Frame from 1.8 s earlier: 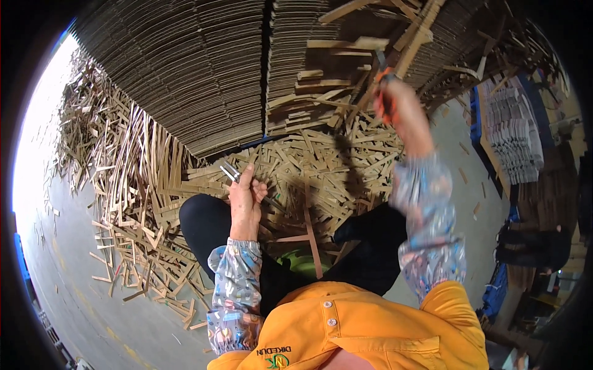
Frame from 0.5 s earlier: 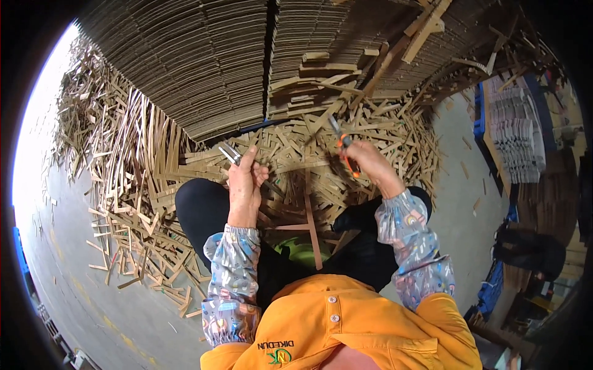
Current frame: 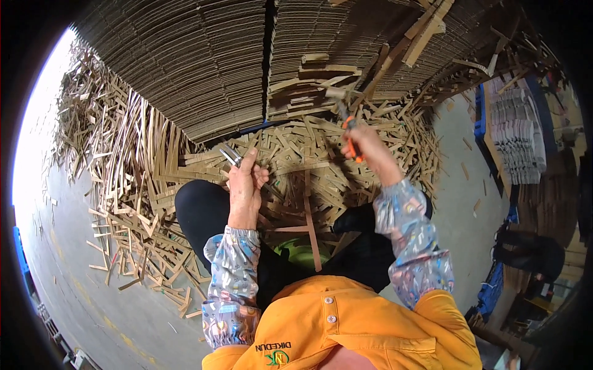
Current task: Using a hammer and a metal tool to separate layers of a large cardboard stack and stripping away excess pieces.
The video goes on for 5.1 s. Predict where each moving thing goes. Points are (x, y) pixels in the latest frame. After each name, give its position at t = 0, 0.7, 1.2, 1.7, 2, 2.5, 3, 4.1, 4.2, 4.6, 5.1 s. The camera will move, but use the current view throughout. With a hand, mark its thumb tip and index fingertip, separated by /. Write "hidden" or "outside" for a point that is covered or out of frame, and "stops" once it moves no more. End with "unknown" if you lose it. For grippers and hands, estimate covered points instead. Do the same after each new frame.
orange-handled pliers: (349, 128) (314, 156) (322, 158) (324, 108) (320, 130) (318, 140) (316, 107) (334, 143) (327, 157) (341, 110) (339, 119)
right hand: (350, 128)/(346, 132) (315, 160)/(311, 162) (322, 156)/(319, 161) (325, 117)/(319, 120) (321, 137)/(316, 138) (319, 144)/(315, 149) (317, 109)/(316, 115) (335, 146)/(332, 151) (328, 160)/(324, 165) (343, 112)/(338, 117) (346, 118)/(340, 120)

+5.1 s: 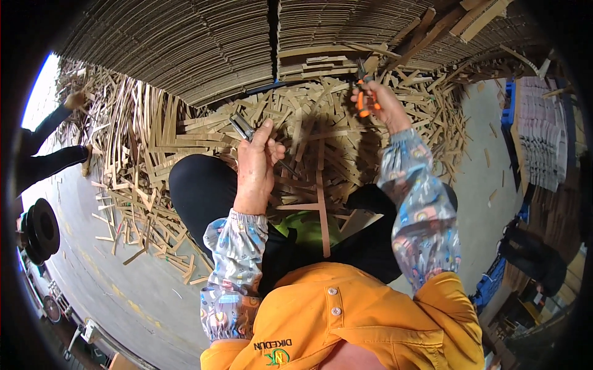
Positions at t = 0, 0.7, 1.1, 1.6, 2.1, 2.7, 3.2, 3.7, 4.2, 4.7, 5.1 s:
orange-handled pliers: (364, 84) (345, 85) (321, 137) (311, 119) (322, 91) (307, 113) (326, 96) (321, 111) (326, 141) (331, 97) (324, 110)
left hand: (269, 121)/(268, 135) (273, 122)/(273, 136) (273, 122)/(274, 135) (269, 123)/(270, 137) (271, 123)/(274, 137) (268, 125)/(271, 137) (273, 125)/(277, 139) (275, 126)/(278, 138) (285, 122)/(289, 135) (277, 129)/(282, 138) (276, 127)/(278, 142)
right hand: (372, 84)/(365, 86) (341, 89)/(341, 95) (319, 137)/(320, 142) (310, 126)/(313, 131) (318, 100)/(319, 106) (309, 118)/(308, 122) (323, 97)/(321, 105) (320, 113)/(316, 117) (330, 138)/(328, 144) (329, 100)/(326, 107) (326, 111)/(322, 117)

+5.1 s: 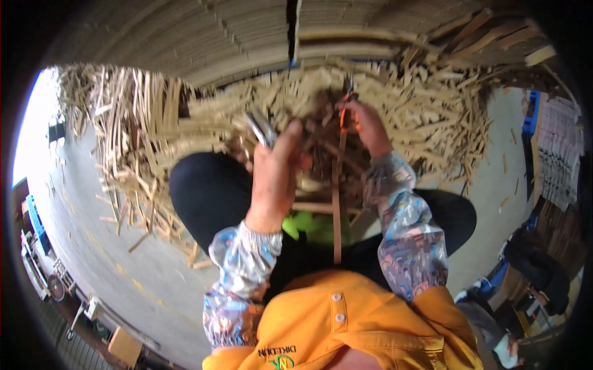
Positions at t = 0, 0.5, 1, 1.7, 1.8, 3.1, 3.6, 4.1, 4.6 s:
orange-handled pliers: (349, 101) (362, 102) hidden hidden hidden (478, 96) hidden hidden (481, 111)
pronged metal tool: (262, 129) (258, 131) (269, 118) (289, 106) (282, 107) (276, 113) stops
left hand: (296, 126)/(298, 144) (293, 121)/(293, 137) (297, 112)/(294, 120) (307, 108)/(306, 116) (307, 108)/(304, 116) (302, 110)/(298, 118) (299, 110)/(297, 122) (300, 112)/(294, 122) (302, 111)/(295, 117)
right hand: (352, 103)/(347, 108) (370, 109)/(361, 114) unknown

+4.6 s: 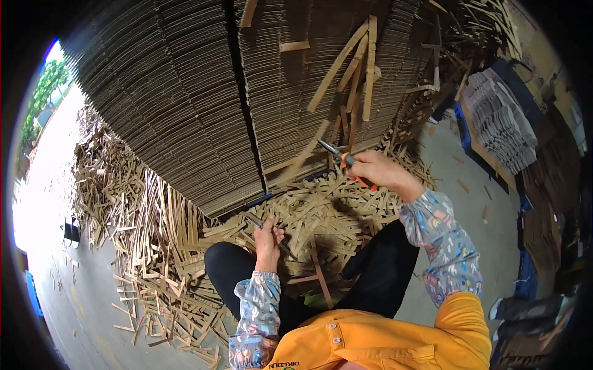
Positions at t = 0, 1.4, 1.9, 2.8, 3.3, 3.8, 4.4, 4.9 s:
orange-handled pliers: (347, 161) (327, 120) (394, 59) (354, 96) (362, 75) (372, 105) (231, 232) (335, 238)
long curved cardboard strip: (335, 65) (335, 65) (335, 65) (308, 121) hidden hidden hidden hidden
long straight cardboard strip: (370, 68) (370, 68) (370, 68) (370, 68) (329, 89) hidden hidden hidden
right hand: (353, 171)/(352, 174) (330, 129)/(326, 136) (392, 69)/(400, 80) (363, 100)/(370, 102) (367, 90)/(372, 87) (370, 114)/(367, 120) (291, 265)/(284, 235) (363, 268)/(367, 248)

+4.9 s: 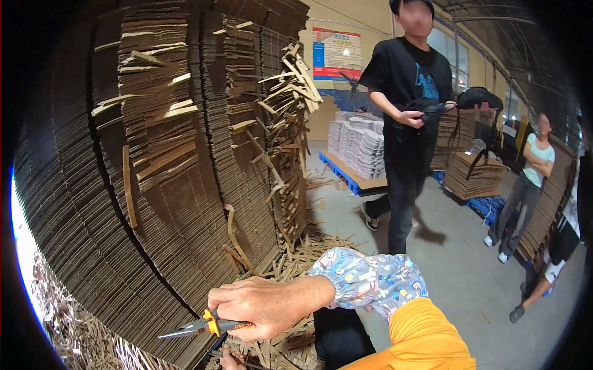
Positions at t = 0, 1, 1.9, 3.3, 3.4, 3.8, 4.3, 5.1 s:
orange-handled pliers: (210, 325) (193, 307) (216, 175) (188, 281) (196, 260) (206, 232) (202, 253) (194, 257)
right hand: (235, 333)/(233, 323) (215, 318)/(212, 306) (217, 174)/(216, 178) (193, 283)/(190, 285) (198, 262)/(195, 264) (209, 228)/(204, 235) (203, 251)/(202, 254) (199, 257)/(196, 262)

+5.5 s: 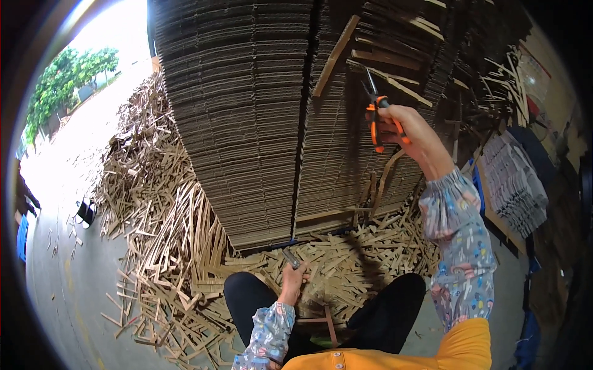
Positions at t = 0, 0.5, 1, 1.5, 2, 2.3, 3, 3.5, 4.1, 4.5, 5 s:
orange-handled pliers: (377, 105) (358, 192) (400, 84) (397, 139) (407, 74) (373, 185) (361, 142) (391, 114) (383, 87) (391, 39) (426, 151)
right hand: (383, 109)/(382, 119) (363, 197)/(354, 200) (405, 89)/(395, 92) (404, 147)/(393, 149) (412, 77)/(402, 85) (376, 193)/(370, 199) (368, 147)/(362, 154) (399, 117)/(388, 127) (392, 95)/(380, 102) (393, 39)/(384, 43) (431, 158)/(419, 159)

